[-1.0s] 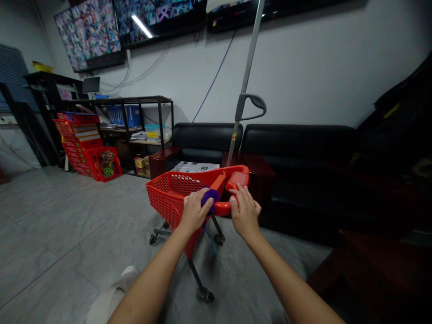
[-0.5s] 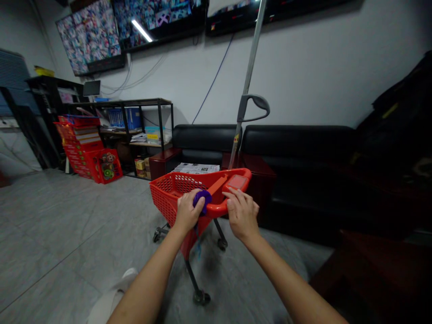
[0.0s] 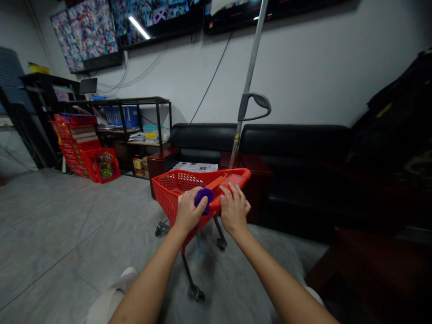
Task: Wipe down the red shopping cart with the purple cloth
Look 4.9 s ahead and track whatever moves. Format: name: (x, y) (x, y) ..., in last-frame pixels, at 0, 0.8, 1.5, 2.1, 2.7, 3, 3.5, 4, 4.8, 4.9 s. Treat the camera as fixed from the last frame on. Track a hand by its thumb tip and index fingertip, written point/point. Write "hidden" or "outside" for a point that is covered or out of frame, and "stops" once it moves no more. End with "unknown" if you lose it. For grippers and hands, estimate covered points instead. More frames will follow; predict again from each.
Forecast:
purple cloth: (204, 199) (188, 194) (188, 196) (182, 192) (182, 194) (176, 191) (182, 188) (189, 185) (186, 185) (190, 188)
left hand: (207, 198)/(206, 191) (188, 193)/(188, 187) (191, 196)/(189, 186) (190, 195)/(185, 185) (193, 196)/(189, 184) (184, 193)/(180, 182) (186, 194)/(185, 182) (195, 191)/(196, 181) (192, 186)/(191, 178) (199, 191)/(199, 180)
right hand: (224, 197)/(221, 187) (217, 193)/(219, 184) (213, 196)/(211, 186) (217, 193)/(216, 184) (209, 196)/(210, 187) (206, 197)/(207, 187) (227, 197)/(224, 187) (224, 199)/(222, 191) (221, 201)/(220, 195) (221, 200)/(220, 195)

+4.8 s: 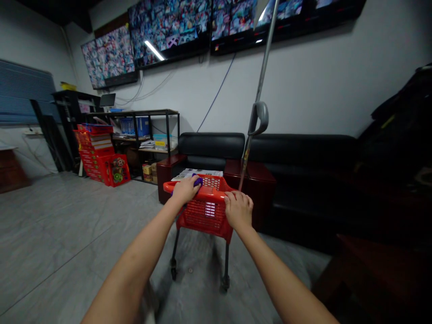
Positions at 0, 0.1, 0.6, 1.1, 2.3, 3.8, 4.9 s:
red shopping cart: (205, 204) (205, 205) (205, 204) (205, 204) (209, 205) (212, 205) (214, 209)
purple cloth: (195, 184) (199, 186) (195, 184) (201, 185) (206, 192) (202, 196) (179, 196)
left hand: (200, 185)/(200, 178) (207, 189)/(207, 180) (202, 185)/(201, 179) (206, 186)/(206, 179) (209, 197)/(210, 187) (204, 199)/(205, 189) (186, 201)/(189, 192)
right hand: (226, 197)/(225, 193) (226, 197)/(225, 193) (227, 198)/(227, 193) (223, 200)/(223, 194) (218, 203)/(218, 197) (209, 204)/(214, 194) (200, 204)/(197, 195)

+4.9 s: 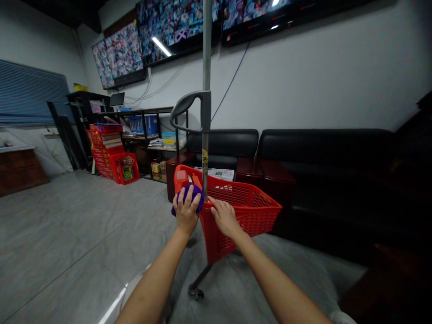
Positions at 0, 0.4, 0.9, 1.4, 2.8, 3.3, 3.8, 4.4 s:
red shopping cart: (228, 213) (228, 213) (227, 213) (227, 213) (225, 211) (223, 211) (220, 209) (215, 206)
purple cloth: (190, 198) (190, 204) (191, 211) (195, 203) (200, 203) (204, 205) (203, 205) (207, 205)
left hand: (198, 204)/(201, 195) (194, 211)/(200, 204) (195, 218)/(203, 212) (201, 209)/(208, 200) (216, 206)/(215, 199) stops
right hand: (213, 208)/(209, 198) (210, 208)/(207, 197) (209, 210)/(204, 200) (220, 207)/(215, 206) (229, 212)/(227, 206) (226, 220)/(225, 207) (223, 222)/(223, 208) (228, 225)/(228, 211)

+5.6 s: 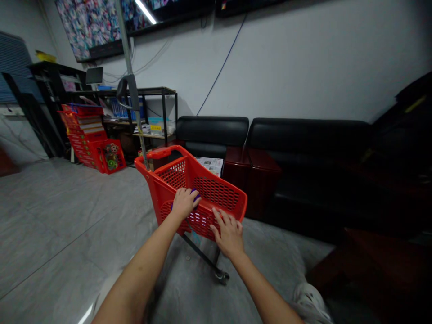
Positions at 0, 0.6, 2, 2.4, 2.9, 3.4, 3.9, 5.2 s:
purple cloth: (192, 196) (194, 201) (192, 207) (192, 206) (197, 209) (179, 211) (179, 212) (170, 216)
left hand: (201, 199)/(199, 196) (206, 202)/(204, 198) (203, 207)/(202, 204) (200, 205)/(198, 202) (204, 210)/(202, 206) (187, 210)/(187, 209) stops
right hand: (214, 224)/(214, 209) (226, 218)/(222, 212) (212, 215)/(210, 210) (209, 218)/(208, 211) (210, 219)/(210, 215) (203, 219)/(203, 216) stops

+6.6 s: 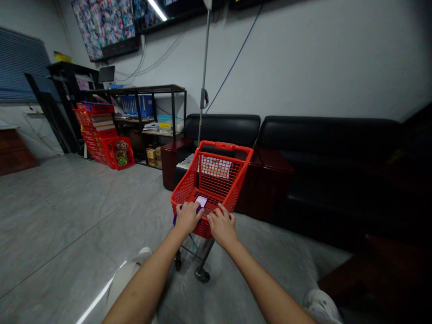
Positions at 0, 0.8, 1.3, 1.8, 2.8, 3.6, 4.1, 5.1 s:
red shopping cart: (211, 189) (212, 188) (212, 188) (211, 190) (217, 192) (225, 198) (230, 200) (233, 201)
purple cloth: (187, 212) (189, 215) (187, 215) (171, 216) (177, 217) (174, 212) (178, 209) (196, 206)
left hand: (204, 210)/(201, 208) (205, 211)/(203, 208) (204, 213)/(202, 211) (188, 205)/(188, 207) (198, 203)/(195, 199) (188, 202)/(184, 201) (194, 201)/(191, 198) (210, 200)/(206, 196)
right hand: (209, 215)/(208, 216) (211, 211)/(210, 208) (207, 211)/(207, 209) (203, 206)/(203, 200) (210, 200)/(211, 200) (209, 204)/(210, 205) (220, 203)/(220, 203) (221, 204)/(220, 206)

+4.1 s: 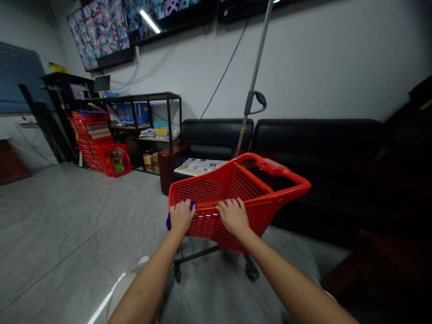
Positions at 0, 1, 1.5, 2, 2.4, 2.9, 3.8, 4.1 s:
red shopping cart: (227, 203) (230, 205) (229, 211) (228, 210) (222, 209) (216, 206) (209, 204) (207, 203)
purple cloth: (177, 215) (194, 211) (188, 208) (192, 207) (207, 205) (222, 203) (207, 201) (209, 196)
left hand: (192, 206)/(189, 203) (208, 204)/(204, 201) (204, 201)/(200, 199) (207, 201)/(203, 200) (217, 201)/(212, 197) (230, 199)/(224, 195) (217, 195)/(214, 193) (213, 196)/(211, 190)
right hand: (218, 207)/(219, 206) (219, 208)/(218, 210) (238, 210)/(236, 213) (234, 209)/(232, 211) (235, 209)/(233, 201) (241, 206)/(238, 201) (250, 204)/(247, 199) (245, 203)/(242, 197)

